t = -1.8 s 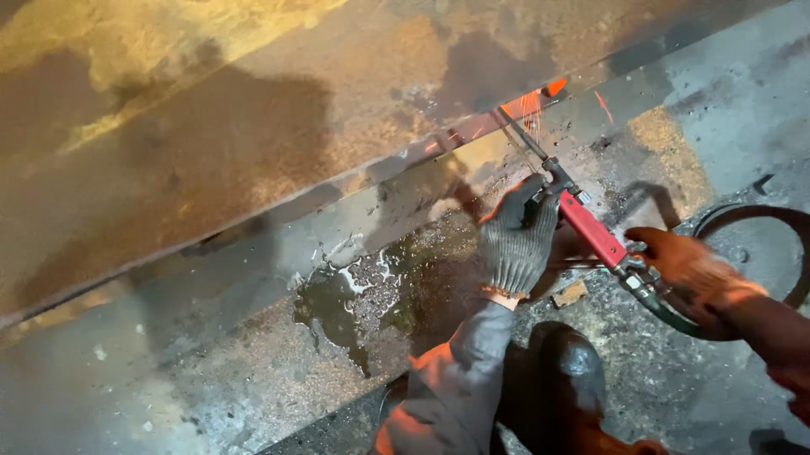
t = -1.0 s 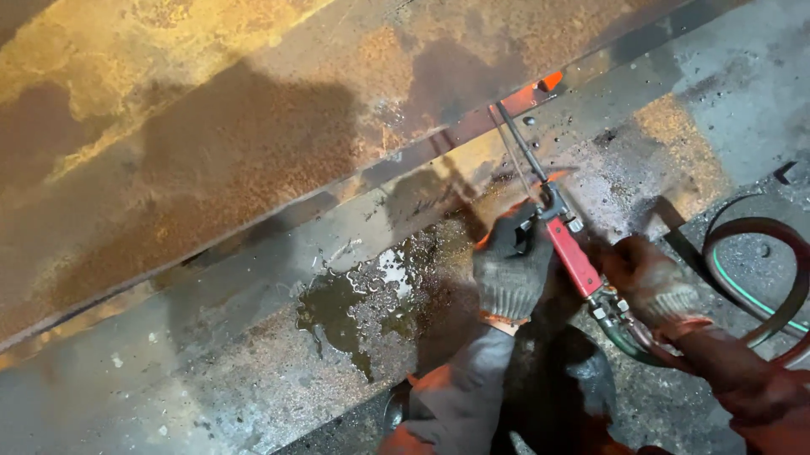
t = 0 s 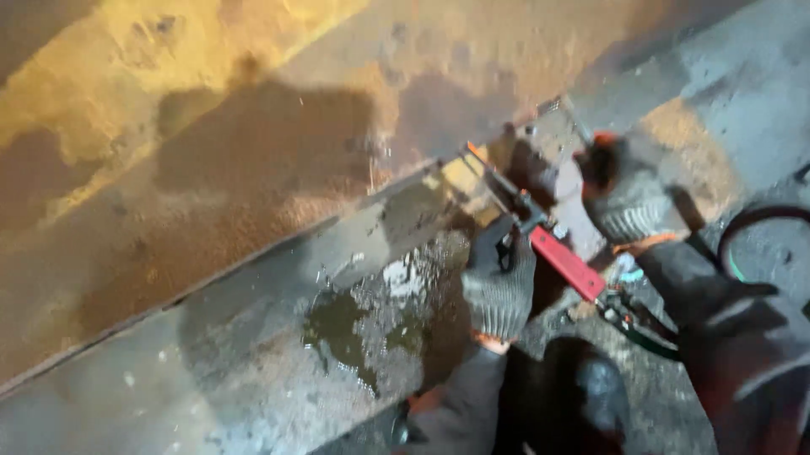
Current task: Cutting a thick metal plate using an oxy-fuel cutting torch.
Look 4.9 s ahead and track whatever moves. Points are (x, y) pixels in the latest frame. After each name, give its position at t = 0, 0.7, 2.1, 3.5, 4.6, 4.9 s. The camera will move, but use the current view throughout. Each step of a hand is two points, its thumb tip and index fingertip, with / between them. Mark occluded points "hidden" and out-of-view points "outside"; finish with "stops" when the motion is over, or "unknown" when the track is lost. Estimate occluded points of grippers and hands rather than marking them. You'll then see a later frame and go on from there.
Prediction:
red-handled oxy-fuel cutting torch with hoses: (547, 244) (548, 246) (555, 249) (566, 260) (653, 198) (651, 198)
small chipping hammer: (578, 133) (583, 122) (574, 126) (594, 215) (611, 349) (611, 349)
left hand: (520, 241)/(505, 223) (519, 239)/(506, 225) (529, 235)/(512, 222) (538, 246)/(522, 230) (646, 157)/(607, 132) (646, 159)/(613, 136)
right hand: (575, 164)/(592, 151) (576, 160)/(589, 157) (568, 141)/(582, 138) (632, 249)/(649, 258) (679, 264)/(682, 268) (681, 269)/(689, 272)

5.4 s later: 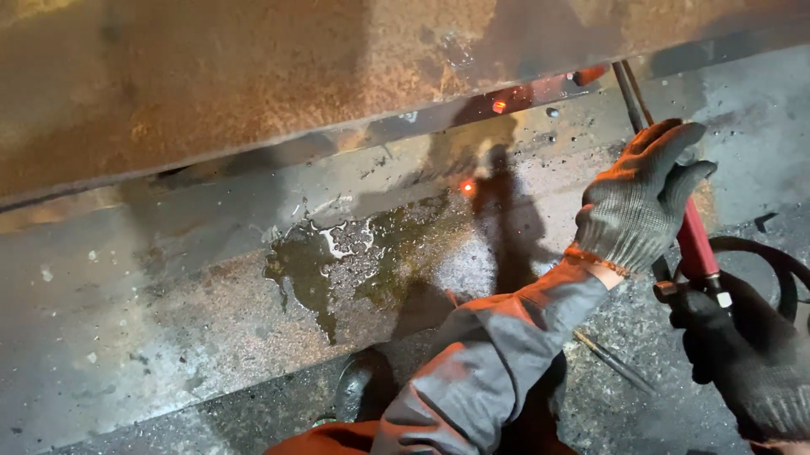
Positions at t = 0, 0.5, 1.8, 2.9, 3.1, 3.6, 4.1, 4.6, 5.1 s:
left hand: (713, 170)/(690, 137) (706, 173)/(686, 139) (711, 176)/(685, 143) (712, 179)/(683, 145) (712, 183)/(685, 149) (714, 186)/(685, 152) (713, 189)/(685, 155) (709, 197)/(682, 162) (712, 197)/(682, 161)
right hand: (690, 297)/(690, 282) (682, 298)/(686, 286) (686, 300)/(690, 285) (681, 301)/(692, 286) (680, 301)/(691, 288) (680, 309)/(692, 292) (680, 309)/(690, 292) (682, 311)/(692, 296) (685, 316)/(692, 300)

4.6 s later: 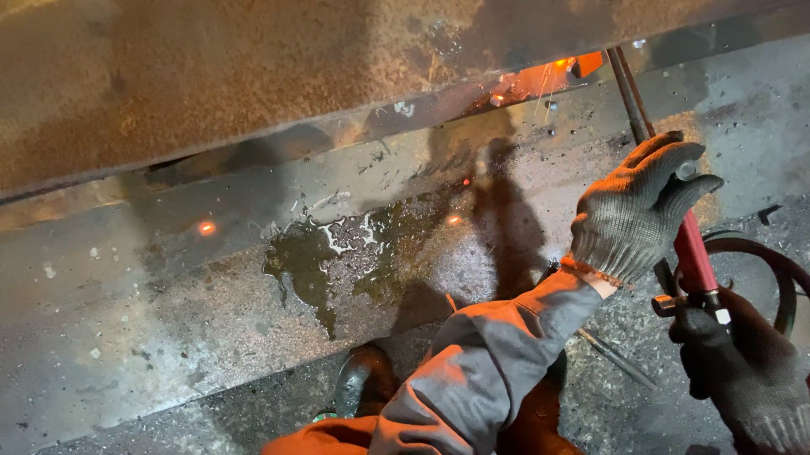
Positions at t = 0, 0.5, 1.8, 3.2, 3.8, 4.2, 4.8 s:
red-handled oxy-fuel cutting torch with hoses: (685, 220) (683, 222) (680, 226) (576, 205) (580, 202) stops
left hand: (711, 193)/(684, 158) (714, 193)/(684, 157) (710, 197)/(682, 162) (554, 186)/(555, 167) (559, 179)/(559, 161) (557, 174)/(555, 155) (555, 165)/(555, 150)
right hand: (684, 308)/(694, 293) (688, 312)/(694, 296) (684, 314)/(692, 296) (574, 288)/(603, 259) (572, 291)/(602, 257) (568, 288)/(597, 253) (562, 285)/(588, 251)

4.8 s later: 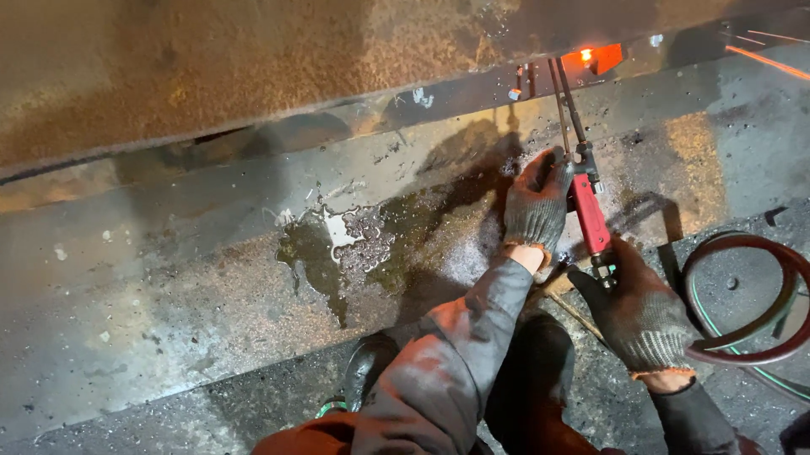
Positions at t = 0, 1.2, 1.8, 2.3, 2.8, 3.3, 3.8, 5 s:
right hand: (574, 276)/(597, 244) (570, 275)/(598, 238) (570, 269)/(601, 234) (568, 273)/(596, 238) (562, 278)/(591, 243) stops

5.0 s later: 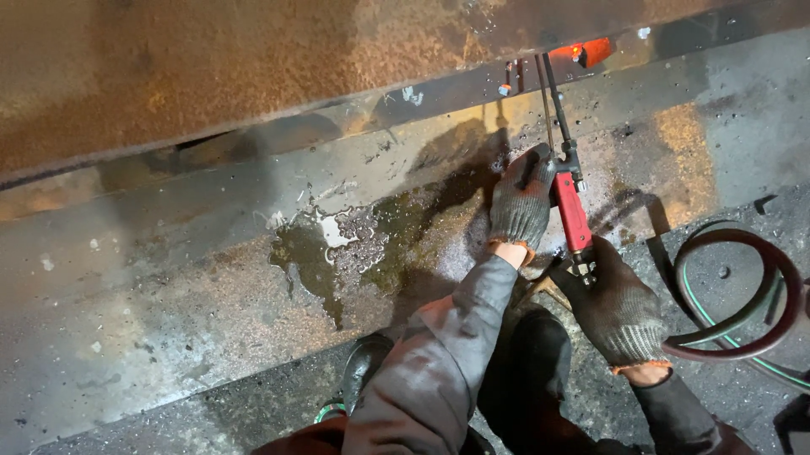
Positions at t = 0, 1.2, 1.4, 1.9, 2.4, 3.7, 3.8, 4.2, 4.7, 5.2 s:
left hand: (547, 160)/(545, 150) (543, 163)/(537, 155) (543, 162)/(537, 154) (545, 159)/(540, 154) (545, 158)/(543, 155) (545, 162)/(542, 159) (544, 162)/(539, 159) (542, 167)/(536, 160) (539, 170)/(539, 162) (536, 174)/(533, 166)
right hand: (550, 271)/(580, 242) (550, 271)/(580, 240) (551, 272)/(583, 237) (551, 273)/(584, 237) (552, 274)/(582, 240) (551, 277)/(578, 244) (550, 278)/(578, 245) (550, 280)/(577, 244) (549, 286)/(576, 245) (548, 289)/(576, 249)

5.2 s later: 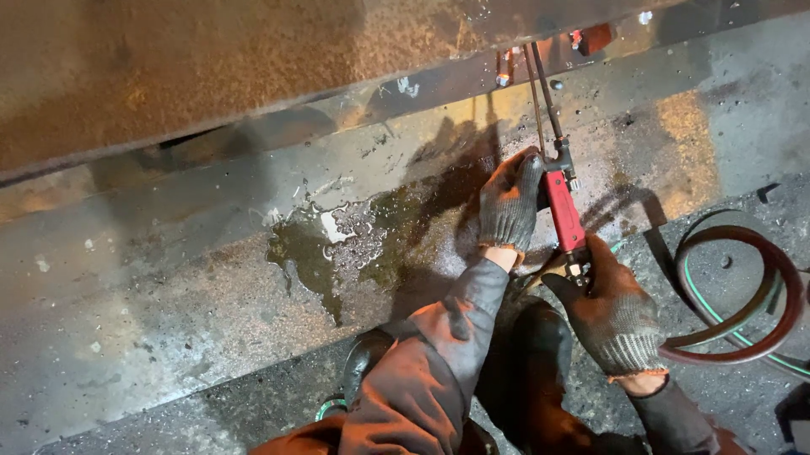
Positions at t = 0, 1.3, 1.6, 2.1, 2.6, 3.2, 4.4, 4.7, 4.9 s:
left hand: (535, 161)/(532, 153) (534, 167)/(536, 160) (534, 168)/(536, 161) (531, 169)/(535, 161) (535, 172)/(537, 166) stops
right hand: (546, 281)/(575, 239) (547, 288)/(581, 246) (546, 287)/(580, 246) (545, 288)/(578, 244) (548, 290)/(581, 248) (550, 292)/(585, 249) stops

